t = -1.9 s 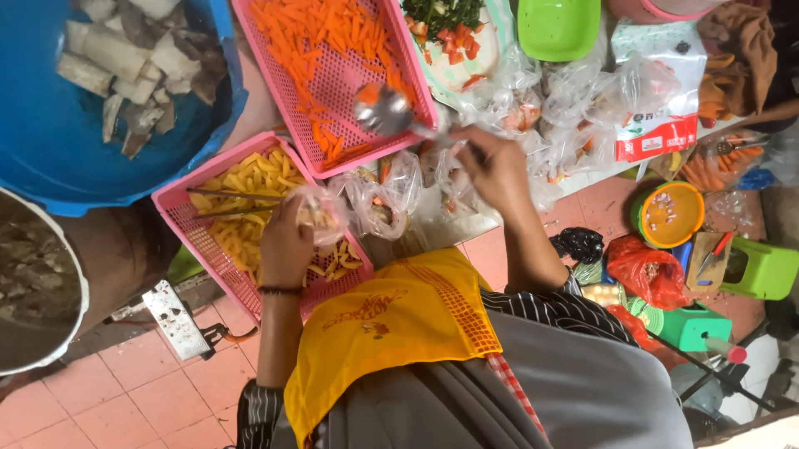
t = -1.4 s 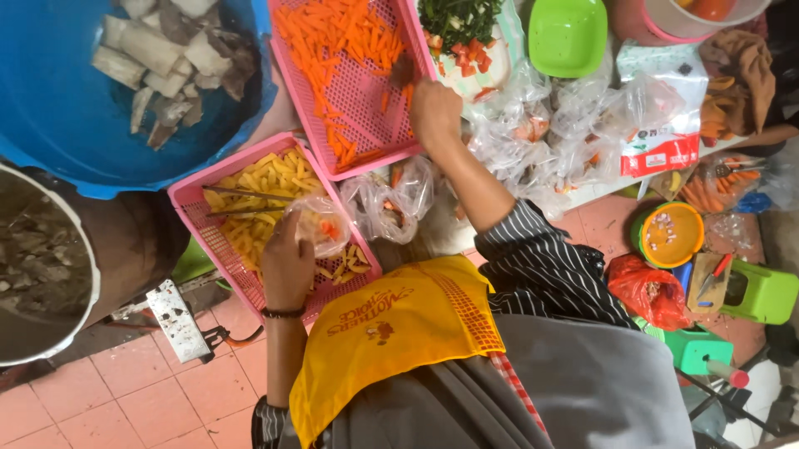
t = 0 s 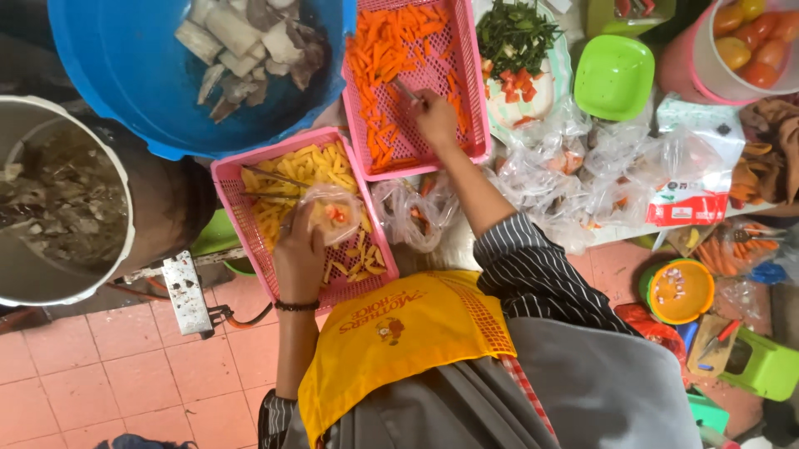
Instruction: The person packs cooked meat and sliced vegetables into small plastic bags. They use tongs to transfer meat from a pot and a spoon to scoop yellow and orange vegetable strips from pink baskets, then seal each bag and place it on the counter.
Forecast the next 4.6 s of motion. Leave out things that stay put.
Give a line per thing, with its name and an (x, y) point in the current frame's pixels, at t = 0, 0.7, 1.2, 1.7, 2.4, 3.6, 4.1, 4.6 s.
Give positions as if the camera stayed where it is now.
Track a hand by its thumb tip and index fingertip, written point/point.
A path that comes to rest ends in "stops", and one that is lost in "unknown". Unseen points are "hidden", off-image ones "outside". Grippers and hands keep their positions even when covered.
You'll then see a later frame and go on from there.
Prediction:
metal serving spoon: (401, 86) (420, 121) (362, 236) (343, 251) (310, 256) (181, 326) (144, 296) (277, 283)
small clear plastic bag with food: (333, 213) (345, 222) (345, 233) (329, 249) (213, 341) (196, 320) (140, 345) (82, 376)
scoop of orange carrot strips: (385, 65) (407, 108) (334, 234) (325, 251) (213, 340) (197, 327) (141, 345) (83, 374)
scoop of yellow vegetable strips: hidden hidden hidden hidden (297, 250) (191, 320) (137, 351) (81, 378)
left hand: (314, 230)/(312, 203) (333, 233)/(327, 205) (331, 245)/(318, 217) (319, 264)/(311, 235) (211, 361)/(179, 342) (190, 335)/(171, 300) (136, 367)/(112, 334) (104, 398)/(53, 377)
right hand: (416, 103)/(413, 98) (450, 150)/(445, 144) (407, 249)/(398, 243) (397, 261)/(387, 257) (335, 259)/(328, 253) (253, 330)/(242, 323) (215, 294)/(211, 292) (328, 275)/(330, 267)

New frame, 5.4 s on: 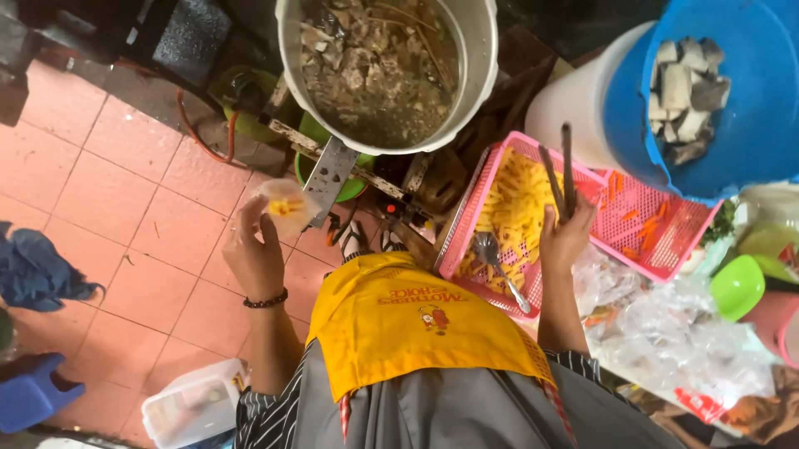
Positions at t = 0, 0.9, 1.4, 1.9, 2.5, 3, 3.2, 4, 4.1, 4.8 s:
metal tongs: (559, 177) outside (382, 108) (362, 188) (388, 26) (410, 26) (393, 79) (385, 52) (380, 52) (408, 26)
small clear plastic bag with food: (285, 207) (285, 244) (303, 189) (302, 201) (286, 212) (282, 208) (282, 197) (264, 203) (262, 201) (262, 195)
scoop of orange carrot strips: (282, 206) (296, 188) (304, 178) hidden hidden hidden hidden hidden hidden hidden
scoop of yellow vegetable strips: (286, 207) (286, 246) (300, 190) hidden hidden hidden hidden hidden hidden hidden
chunk of cooked meat: hidden outside (322, 109) (311, 202) (287, 216) (282, 214) (281, 195) (266, 206) (264, 203) (262, 196)
left hand: (263, 215)/(265, 197) (270, 253)/(278, 239) (291, 209)/(275, 165) (303, 222)/(285, 170) (281, 240)/(260, 194) (280, 238)/(260, 192) (279, 231)/(259, 181) (261, 236)/(241, 188) (261, 233)/(240, 185) (256, 228)/(234, 177)
right hand: (546, 203)/(575, 191) (431, 17)/(433, 3) (419, 133)/(412, 117) (397, 191)/(390, 179) (428, 21)/(427, 24) (451, 56)/(446, 41) (437, 98)/(431, 84) (420, 63)/(416, 42) (414, 60)/(410, 40) (442, 43)/(439, 28)

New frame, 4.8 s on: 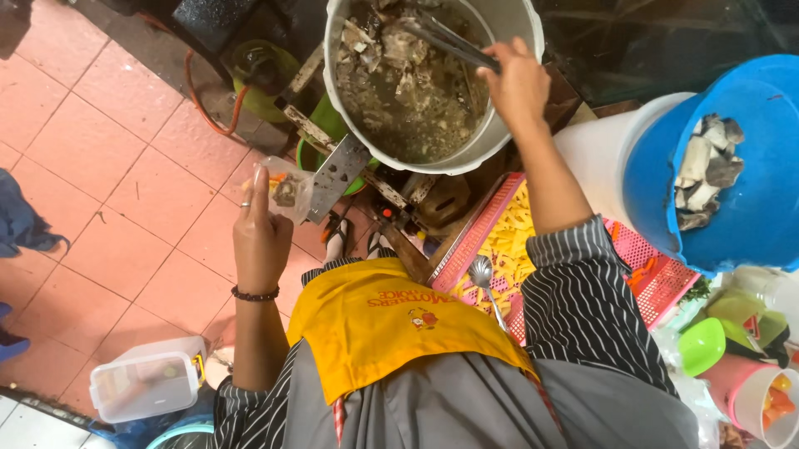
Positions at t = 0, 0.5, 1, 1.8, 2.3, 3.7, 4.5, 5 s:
metal tongs: (457, 45) (415, 108) (404, 89) (443, 59) (392, 97) (786, 176) (466, 72) (503, 74)
small clear plastic bag with food: (286, 191) (278, 191) (285, 189) (266, 187) (277, 185) (291, 177) (271, 199) (277, 199)
chunk of cooked meat: (286, 192) (279, 194) (286, 190) (267, 189) (279, 187) (292, 178) (271, 203) (277, 201)
left hand: (273, 223)/(262, 168) (271, 224)/(258, 168) (270, 221)/(262, 168) (257, 222)/(241, 169) (260, 221)/(250, 164) (275, 208)/(271, 154) (261, 232)/(249, 182) (266, 233)/(254, 181)
right hand: (489, 69)/(490, 55) (451, 118)/(451, 111) (436, 97)/(438, 85) (479, 77)/(478, 70) (429, 95)/(425, 84) (767, 229)/outside (504, 79)/(507, 82) (542, 102)/(541, 90)

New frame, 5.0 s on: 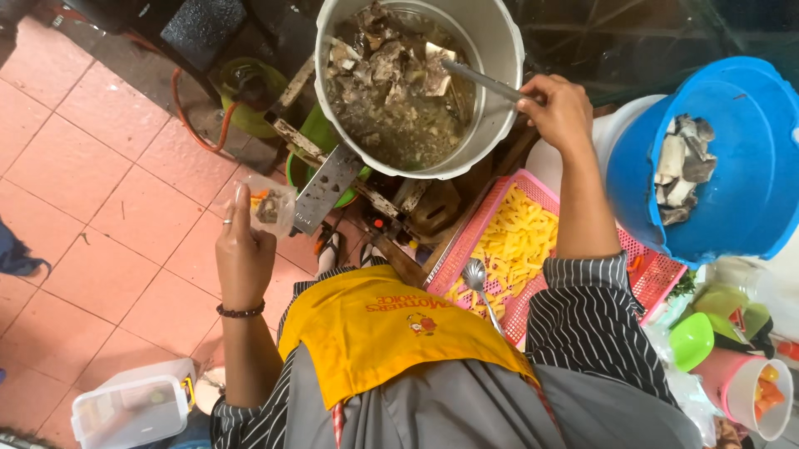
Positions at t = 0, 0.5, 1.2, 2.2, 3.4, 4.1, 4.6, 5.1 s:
metal tongs: (484, 81) (435, 67) (440, 86) (468, 76) (433, 88) (426, 24) (420, 37) (411, 43)
chunk of cooked meat: (268, 208) (263, 193) (258, 203) (262, 206) (260, 203) (263, 196) stops
right hand: (522, 107)/(521, 95) (468, 90)/(466, 77) (489, 79)/(483, 80) (506, 87)/(505, 78) (470, 102)/(469, 96) (461, 47)/(465, 29) (454, 56)/(459, 44) (440, 62)/(449, 61)

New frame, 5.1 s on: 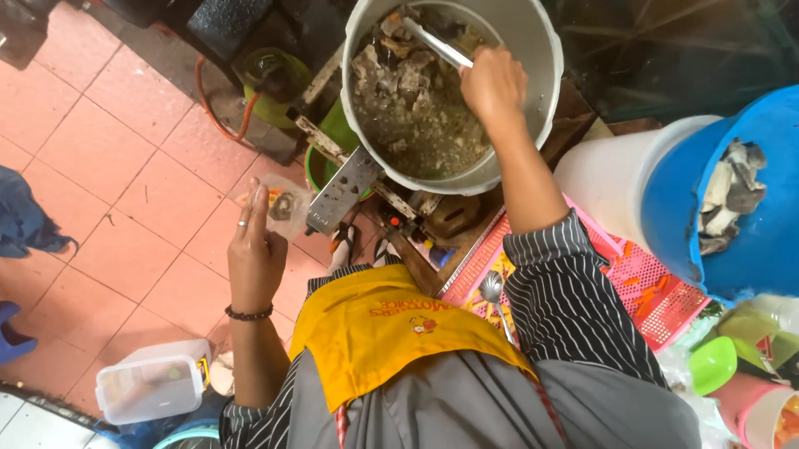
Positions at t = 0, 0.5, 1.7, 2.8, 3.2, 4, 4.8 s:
metal tongs: (439, 46) (453, 41) (542, 295) (524, 331) stops
small clear plastic bag with food: (282, 205) (287, 205) (343, 223) (694, 359) (601, 410) (540, 328) (540, 328)
chunk of cooked meat: (282, 206) (285, 211) hidden outside hidden hidden hidden
left hand: (266, 239)/(266, 187) (270, 243)/(270, 192) (343, 269)/(368, 232) outside outside (598, 393)/(615, 395) outside/(523, 440)
right hand: (470, 70)/(479, 69) (478, 70)/(480, 67) (550, 334)/(564, 329) outside outside outside/(599, 448) outside

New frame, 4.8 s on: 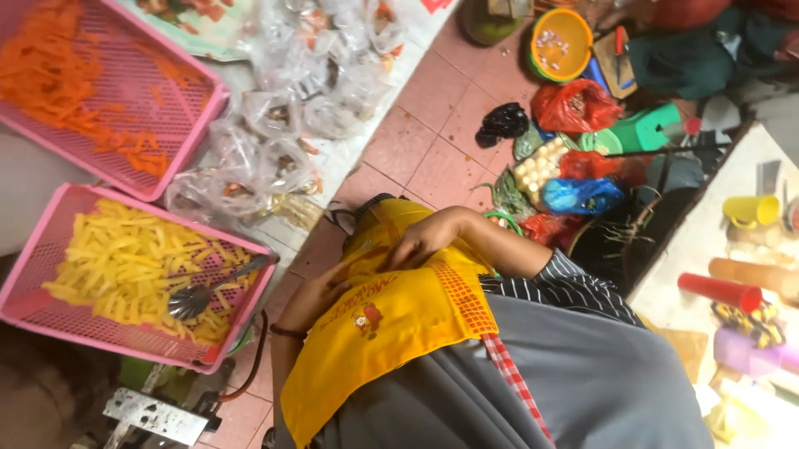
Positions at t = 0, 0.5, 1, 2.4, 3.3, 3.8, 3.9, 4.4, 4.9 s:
metal tongs: (218, 273) (218, 273) (218, 273) (218, 273) (218, 273) (218, 273) (218, 273) (198, 272) (91, 234)
small empty clear plastic bag: hidden hidden hidden (293, 81) (298, 301) (298, 356) (295, 357) (263, 386) (231, 410)
left hand: (351, 287)/(347, 261) (362, 282)/(364, 261) (375, 160)/(367, 150) (315, 99)/(304, 102) (260, 334)/(269, 332) (291, 369)/(283, 363) (284, 379)/(276, 376) (262, 405)/(260, 393) (251, 417)/(240, 413)
right hand: (406, 274)/(388, 281) (428, 205)/(418, 209) outside (288, 55)/(293, 52) (285, 237)/(282, 270) (302, 356)/(288, 356) (271, 328)/(248, 319) (232, 253)/(208, 249) (158, 245)/(142, 244)

